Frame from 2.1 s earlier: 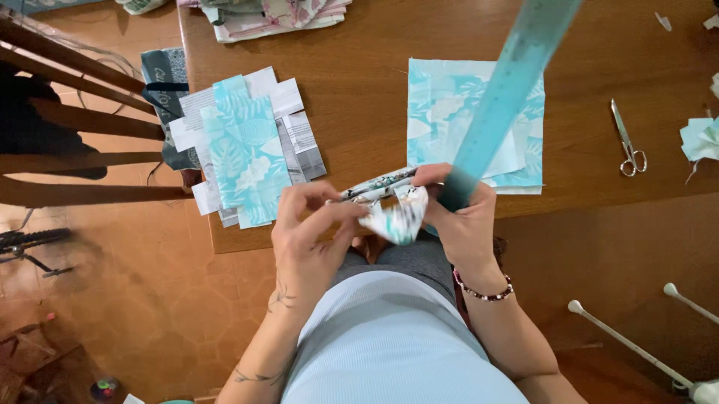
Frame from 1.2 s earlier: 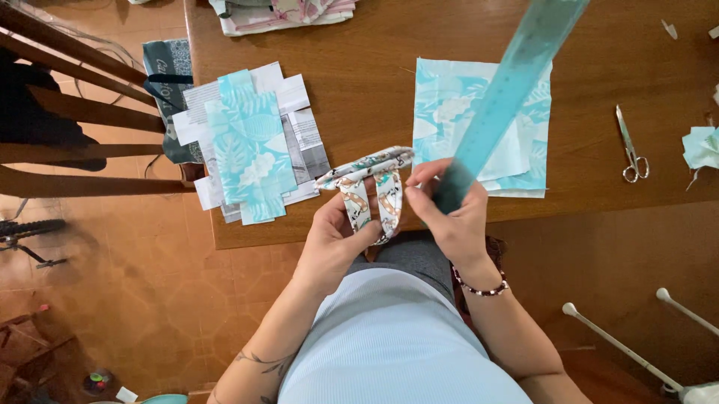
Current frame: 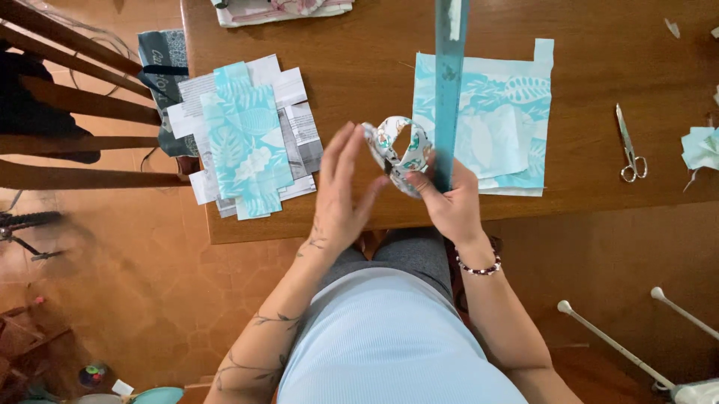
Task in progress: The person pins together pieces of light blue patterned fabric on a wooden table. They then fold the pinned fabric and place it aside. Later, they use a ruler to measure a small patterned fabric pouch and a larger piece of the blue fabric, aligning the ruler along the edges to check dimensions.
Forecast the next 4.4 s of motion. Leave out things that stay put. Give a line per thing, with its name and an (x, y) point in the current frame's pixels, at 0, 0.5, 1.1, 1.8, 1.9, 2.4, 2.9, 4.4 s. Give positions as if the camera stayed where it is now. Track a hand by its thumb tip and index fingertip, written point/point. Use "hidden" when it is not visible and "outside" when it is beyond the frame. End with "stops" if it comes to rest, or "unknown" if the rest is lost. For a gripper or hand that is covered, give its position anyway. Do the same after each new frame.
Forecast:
translucent teal ruler: (448, 79) (451, 77) (519, 89) (468, 84) (464, 83) (492, 80) (453, 85) (576, 115)
small dog-print zipper pouch: (400, 157) (388, 177) (389, 164) (385, 158) (389, 154) (397, 166) (409, 174) (386, 204)
left hand: (386, 176)/(366, 129) (383, 167)/(370, 157) (395, 157)/(381, 159) (380, 158)/(378, 160) (371, 155)/(373, 158) (384, 158)/(362, 127) (424, 201)/(413, 144) (406, 168)/(406, 157)
right hand: (405, 171)/(419, 174) (404, 171)/(423, 160) (396, 164)/(413, 160) (394, 163)/(411, 147) (403, 161)/(414, 152) (417, 161)/(421, 164) (411, 182)/(406, 176) (527, 142)/(493, 152)

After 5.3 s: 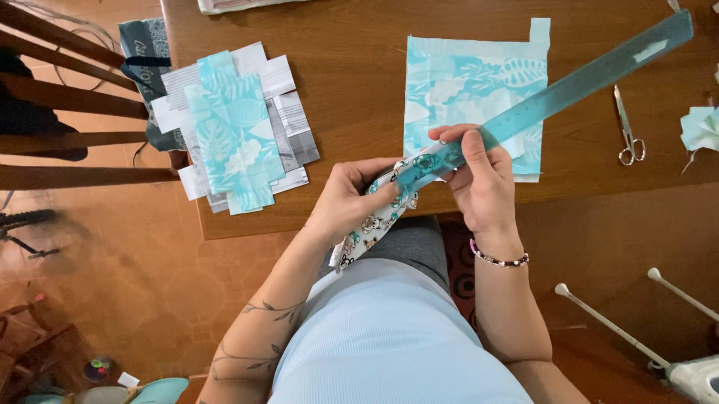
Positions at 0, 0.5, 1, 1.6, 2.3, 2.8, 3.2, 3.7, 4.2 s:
translucent teal ruler: (547, 103) (556, 108) (559, 117) (545, 138) (542, 134) (540, 135) (540, 133) (558, 138) (560, 137)
small dog-print zipper pouch: (377, 213) (379, 218) (379, 220) (373, 226) (371, 229) (371, 232) stops
left hand: (401, 186)/(408, 158) (407, 192)/(407, 161) (405, 186)/(404, 166) (400, 201)/(397, 179) (396, 203)/(395, 178) (399, 208)/(398, 179) (397, 214)/(397, 184) (395, 212)/(396, 184) (392, 217)/(392, 187)
right hand: (472, 133)/(446, 142) (474, 135)/(448, 142) (462, 152)/(459, 130) (451, 167)/(466, 147) (448, 165)/(464, 148) (454, 167)/(472, 151) (455, 167)/(474, 152) (443, 172)/(475, 153) (441, 176)/(472, 150)

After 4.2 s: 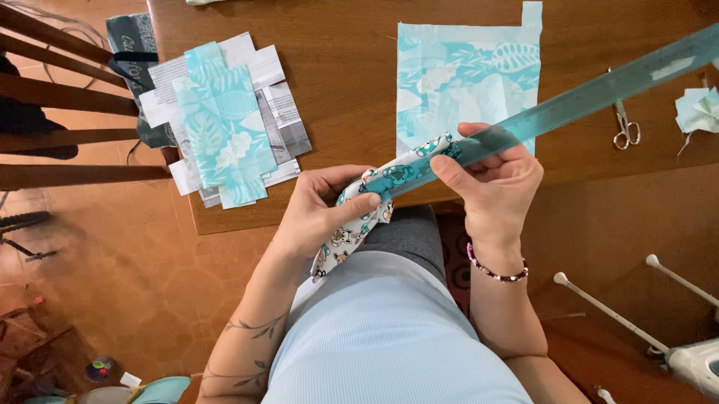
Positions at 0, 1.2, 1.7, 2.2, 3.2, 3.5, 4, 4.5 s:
translucent teal ruler: (548, 114) (549, 111) (547, 109) (531, 104) (544, 119) (540, 116) (545, 112) (485, 82)
small dog-print zipper pouch: (357, 222) (357, 224) (357, 222) (352, 218) (358, 193) (357, 214) (357, 197) (367, 170)
left hand: (381, 203)/(381, 172) (382, 203)/(383, 173) (381, 202)/(382, 172) (374, 196)/(372, 168) (375, 199)/(380, 168) (374, 203)/(376, 169) (375, 194)/(366, 154) (392, 191)/(370, 130)
right hand: (430, 159)/(461, 132) (429, 158)/(459, 132) (427, 158)/(458, 130) (422, 158)/(451, 119) (447, 164)/(482, 138) (446, 154)/(483, 132) (513, 118)/(508, 112) (402, 151)/(417, 140)

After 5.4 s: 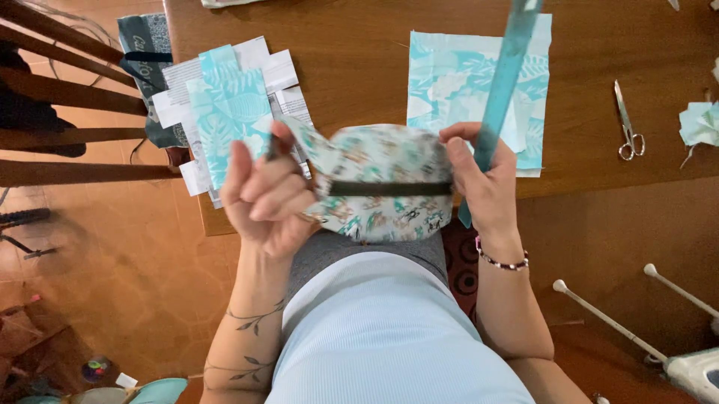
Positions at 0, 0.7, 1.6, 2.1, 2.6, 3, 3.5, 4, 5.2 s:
translucent teal ruler: (500, 95) (508, 91) (538, 89) (556, 86) (470, 81) (453, 94) (500, 88) (485, 86) (608, 134)
small dog-print zipper pouch: (382, 185) (381, 146) (398, 133) (313, 143) (382, 184) (381, 179) (399, 206) (406, 186) (401, 208)
left hand: (239, 146)/(283, 124) (207, 163)/(252, 146) (246, 174)/(249, 157) (336, 195)/(250, 119) (387, 200)/(366, 139) (374, 191)/(370, 164) (403, 207)/(396, 175) (434, 210)/(398, 117) (431, 194)/(423, 176)
right hand: (454, 135)/(445, 134) (439, 135)/(457, 127) (469, 133)/(477, 134) (484, 124)/(477, 132) (393, 190)/(400, 151) (399, 195)/(404, 177) (392, 203)/(403, 182) (389, 175)/(399, 162) (584, 140)/(529, 140)

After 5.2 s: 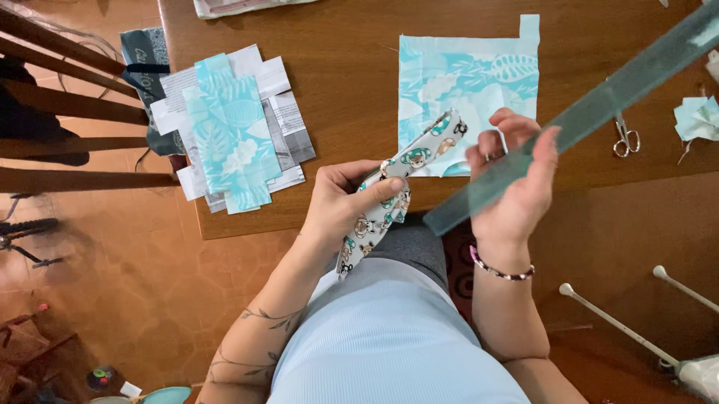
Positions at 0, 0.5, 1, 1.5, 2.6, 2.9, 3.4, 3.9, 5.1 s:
translucent teal ruler: (579, 121) (558, 125) (555, 128) stops
small dog-print zipper pouch: (382, 202) (386, 220) (382, 226) stops
left hand: (410, 187)/(403, 170) (407, 198)/(412, 176) (411, 220)/(415, 177) (409, 199)/(408, 173) (404, 204)/(401, 180) (406, 206)/(402, 180) (413, 206)/(410, 180) (409, 206)/(407, 179) (406, 211)/(406, 178)
right hand: (556, 129)/(504, 131) (500, 144)/(471, 112) (485, 141)/(479, 125) (481, 137)/(479, 130) (513, 140)/(475, 128) (509, 141)/(478, 132) (503, 145)/(491, 131) stops

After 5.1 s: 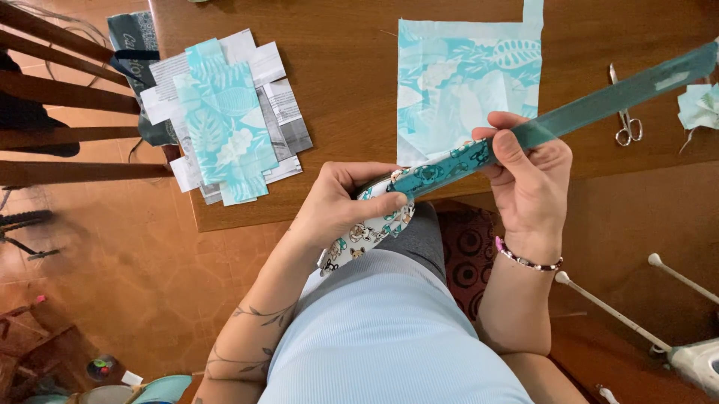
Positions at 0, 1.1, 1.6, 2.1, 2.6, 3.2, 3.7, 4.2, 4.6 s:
translucent teal ruler: (559, 120) (497, 45) (493, 66) (502, 125) (673, 59) outside outside (544, 92) (483, 59)
small dog-print zipper pouch: (376, 220) (327, 159) (245, 40) (351, 71) outside outside outside hidden hidden
stack of square light blue leaf-print fabric: (469, 91) (469, 91) (469, 91) (469, 91) (469, 91) (469, 91) (469, 91) (458, 98) (424, 89)
left hand: (406, 205)/(406, 171) (290, 146)/(281, 131) (202, 36)/outside (342, 47)/(324, 17) outside (597, 53)/(595, 51) (570, 26)/(569, 27) (445, 129)/(445, 89) (421, 136)/(404, 91)
right hand: (501, 134)/(494, 121) (446, 114)/(430, 106) (465, 125)/(448, 119) (484, 114)/(473, 108) (669, 71)/(657, 69) outside outside (540, 84)/(535, 107) (469, 98)/(490, 88)

